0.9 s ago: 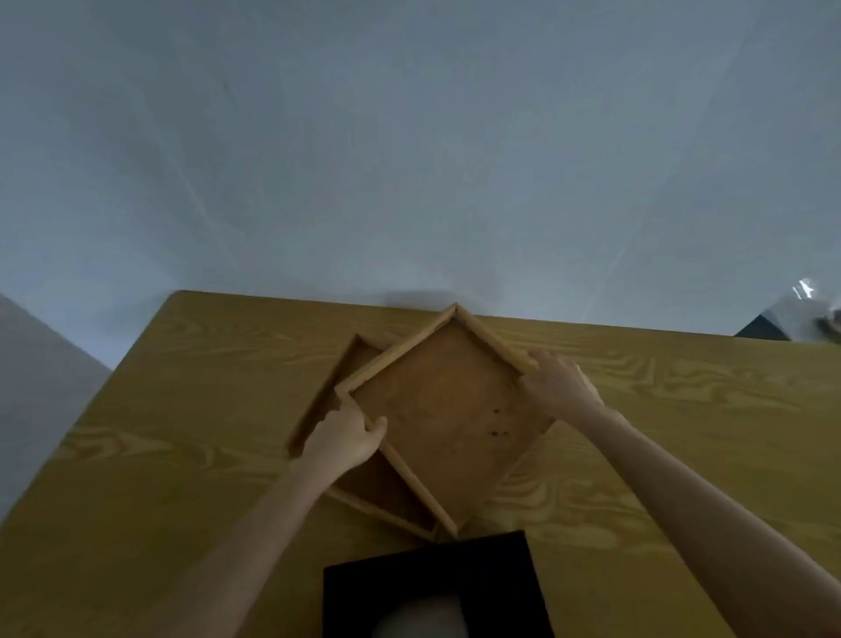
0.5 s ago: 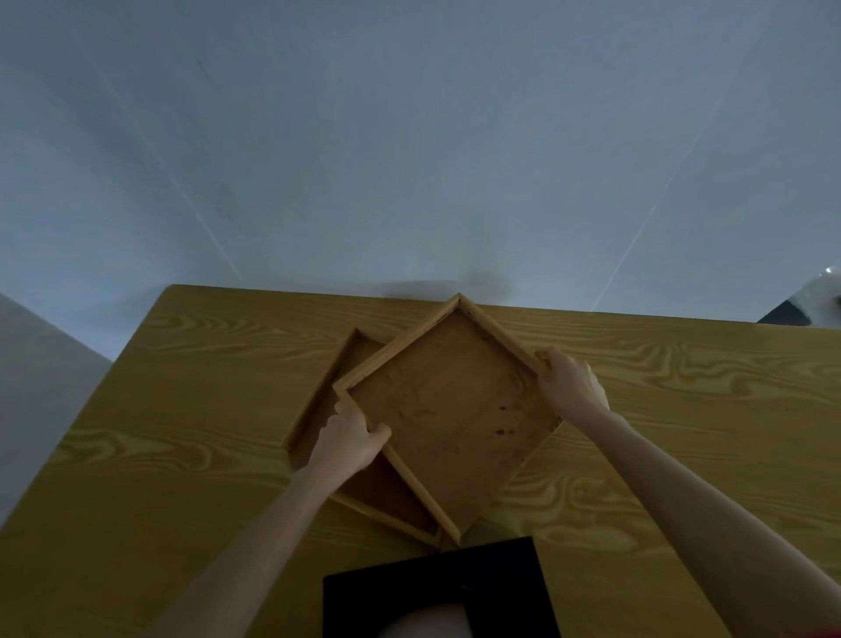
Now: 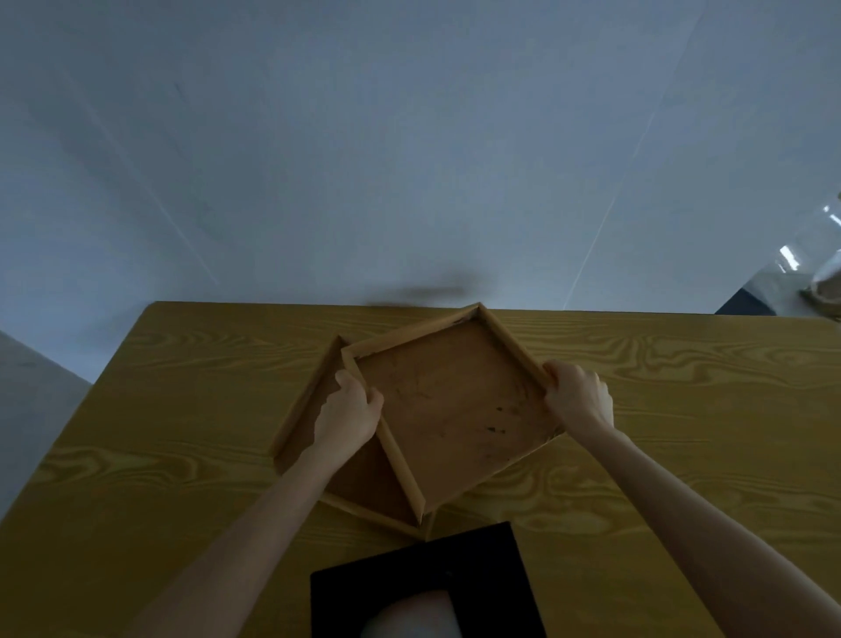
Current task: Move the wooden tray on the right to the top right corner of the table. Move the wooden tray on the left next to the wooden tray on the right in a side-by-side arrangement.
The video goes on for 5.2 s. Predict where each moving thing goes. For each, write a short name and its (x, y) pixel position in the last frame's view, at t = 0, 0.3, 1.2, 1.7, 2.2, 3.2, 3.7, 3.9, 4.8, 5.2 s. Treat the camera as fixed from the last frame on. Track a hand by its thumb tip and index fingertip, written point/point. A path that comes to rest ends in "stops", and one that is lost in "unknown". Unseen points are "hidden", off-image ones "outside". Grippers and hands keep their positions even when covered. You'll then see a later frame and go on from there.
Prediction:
wooden tray with dark spots: (453, 408) (491, 400) (512, 368) (511, 363) (517, 358) (519, 355) (519, 356) (518, 356) (510, 364) (511, 364)
plain wooden tray: (357, 460) (357, 460) (357, 460) (357, 460) (357, 460) (350, 413) (339, 394) (326, 397) (325, 398) (338, 383)
left hand: (379, 385)/(361, 383) (431, 380)/(406, 358) (456, 346)/(433, 318) (446, 355)/(435, 325) (393, 506)/(394, 441) (336, 490)/(342, 476) (306, 470)/(313, 452) (308, 473)/(311, 454) (310, 472)/(312, 456) (337, 462)/(339, 445)
right hand: (563, 384)/(543, 381) (606, 401)/(585, 389) (608, 383)/(601, 372) (572, 392)/(581, 361) (487, 433)/(478, 383) (487, 406)/(474, 375) (486, 408)/(474, 377) (486, 411)/(473, 381) (461, 419)/(451, 393) (363, 468)/(359, 451)

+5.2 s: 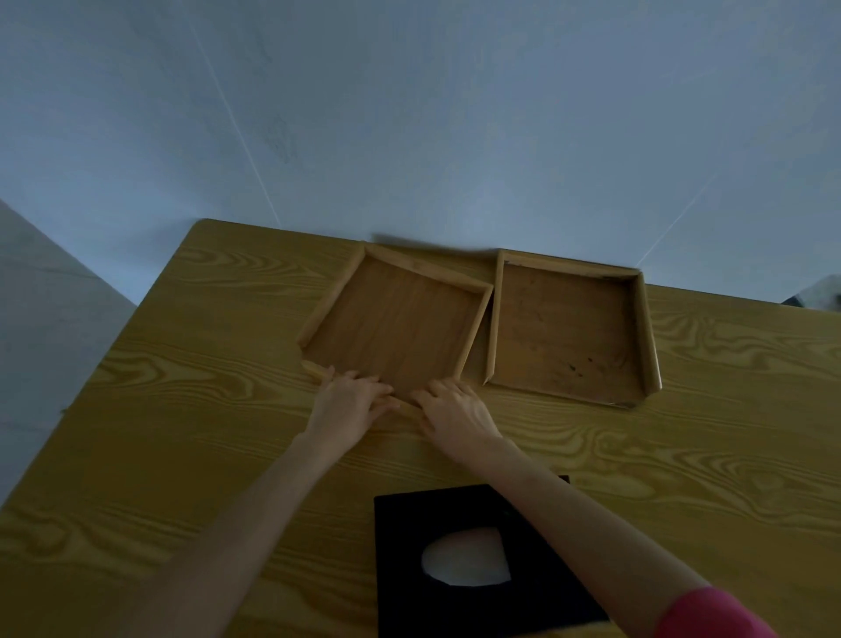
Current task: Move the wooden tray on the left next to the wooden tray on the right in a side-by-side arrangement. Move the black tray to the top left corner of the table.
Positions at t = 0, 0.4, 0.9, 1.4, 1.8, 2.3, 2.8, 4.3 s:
plain wooden tray: (398, 325) (410, 318) (419, 305) stops
black tray with oval opening: (484, 558) (484, 558) (484, 558) (484, 558) (479, 544) (454, 540) (319, 488) (212, 404)
left hand: (396, 400)/(394, 386) (405, 378)/(416, 369) (421, 359)/(428, 349) (416, 414)/(406, 376) (401, 536)/(372, 490) (376, 548)/(369, 517) (214, 482)/(224, 458) (159, 440)/(165, 404)
right hand: (421, 409)/(415, 393) (455, 388)/(445, 381) (472, 371)/(457, 353) (510, 433)/(519, 392) (556, 526)/(565, 500) (535, 538)/(534, 527) (374, 488)/(389, 474) (203, 458)/(252, 395)

